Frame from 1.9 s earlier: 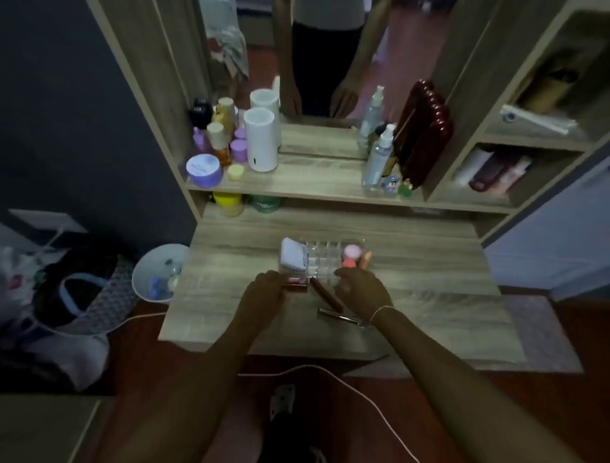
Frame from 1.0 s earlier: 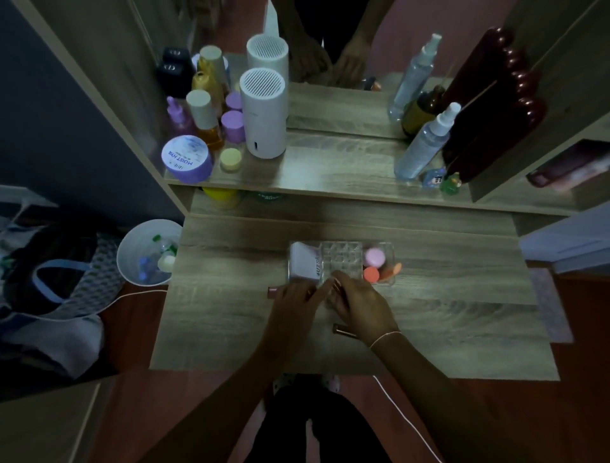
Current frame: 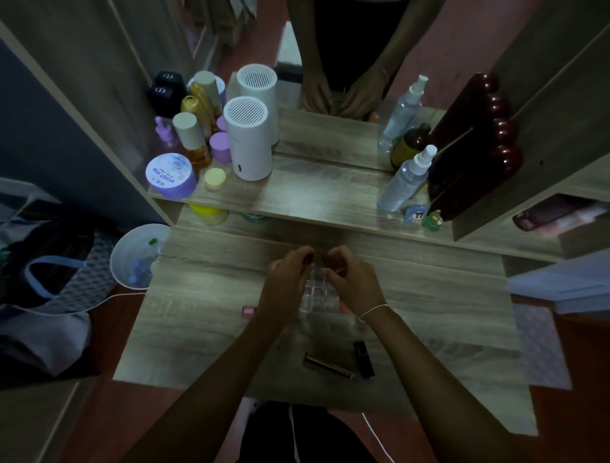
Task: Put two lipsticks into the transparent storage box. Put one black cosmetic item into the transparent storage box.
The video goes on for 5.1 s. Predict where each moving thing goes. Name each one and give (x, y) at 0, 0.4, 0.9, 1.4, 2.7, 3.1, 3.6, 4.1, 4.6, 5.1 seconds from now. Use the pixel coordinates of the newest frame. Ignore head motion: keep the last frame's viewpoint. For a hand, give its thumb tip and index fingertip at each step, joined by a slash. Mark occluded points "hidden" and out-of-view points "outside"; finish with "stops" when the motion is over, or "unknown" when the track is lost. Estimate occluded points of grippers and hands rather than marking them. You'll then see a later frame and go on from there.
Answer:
shiny metallic cosmetic tube: (329, 366) (329, 366) (329, 366) (329, 366) (342, 358) (328, 336) (311, 285) (303, 288) (305, 288) (306, 283)
black rectangular lipstick: (363, 359) (363, 359) (363, 359) (363, 359) (374, 353) (388, 348) (391, 289) (352, 272) (338, 275) (335, 275)
left hand: (310, 266)/(312, 251) (309, 271)/(309, 252) (312, 274)/(309, 253) (306, 279)/(305, 255) (336, 361)/(338, 351) (328, 341)/(329, 332) (314, 285)/(311, 276) (309, 291)/(308, 281) (309, 291)/(305, 277) (297, 300)/(286, 281)
right hand: (322, 271)/(326, 259) (330, 262)/(337, 254) (324, 278)/(327, 268) (325, 276)/(326, 262) (362, 350)/(374, 339) (383, 337)/(395, 333) (387, 283)/(399, 277) (348, 280)/(355, 268) (337, 283)/(338, 271) (336, 285)/(338, 270)

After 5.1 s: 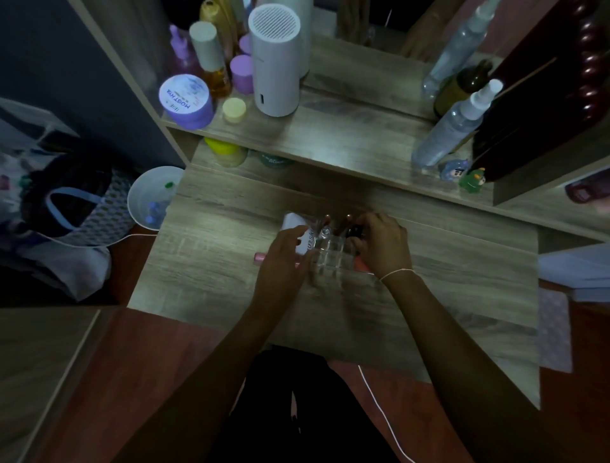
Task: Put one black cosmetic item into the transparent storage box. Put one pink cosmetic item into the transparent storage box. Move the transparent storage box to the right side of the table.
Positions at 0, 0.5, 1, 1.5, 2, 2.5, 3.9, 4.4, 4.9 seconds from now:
pink cosmetic tube: (264, 259) (264, 259) (283, 264) (304, 270) (352, 245) (341, 244) (343, 236) stops
left hand: (312, 250)/(302, 230) (234, 254)/(223, 233) (234, 257)/(223, 237) (234, 257)/(221, 237) (234, 257)/(222, 236) (234, 257)/(222, 235) (284, 280)/(274, 244) (287, 272)/(277, 236) (291, 276)/(277, 236)
right hand: (353, 241)/(358, 226) (312, 269)/(314, 266) (264, 265)/(261, 251) (301, 271)/(303, 265) (348, 244)/(354, 238) (334, 247)/(344, 243) (374, 296)/(388, 271) (376, 294)/(391, 268) (369, 285)/(392, 263)

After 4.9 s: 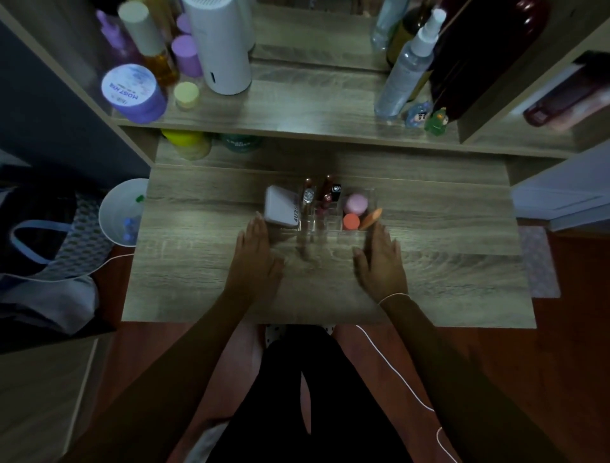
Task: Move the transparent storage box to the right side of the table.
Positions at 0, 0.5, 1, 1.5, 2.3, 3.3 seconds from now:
transparent storage box: (320, 209) (323, 211) (373, 215) (427, 209) (440, 199) (442, 199)
brown lipstick tube: (308, 185) (310, 188) (365, 192) (420, 189) (434, 179) (436, 177)
brown lipstick tube: (327, 185) (330, 187) (384, 193) (440, 188) (452, 177) (455, 174)
shiny metallic cosmetic tube: (308, 198) (310, 200) (366, 205) (424, 198) (435, 189) (439, 185)
black rectangular lipstick: (335, 192) (339, 195) (392, 199) (448, 193) (459, 182) (457, 184)
pink cosmetic tube: (325, 201) (328, 204) (382, 209) (437, 203) (449, 194) (446, 195)
left hand: (281, 255)/(259, 218) (271, 233)/(265, 208) (323, 230)/(321, 213) (382, 221)/(371, 205) (405, 226)/(386, 191) (361, 272)/(364, 242)
right hand: (359, 248)/(377, 221) (371, 236)/(378, 220) (416, 246)/(426, 234) (471, 235)/(476, 230) (476, 225)/(491, 214) (437, 276)/(457, 267)

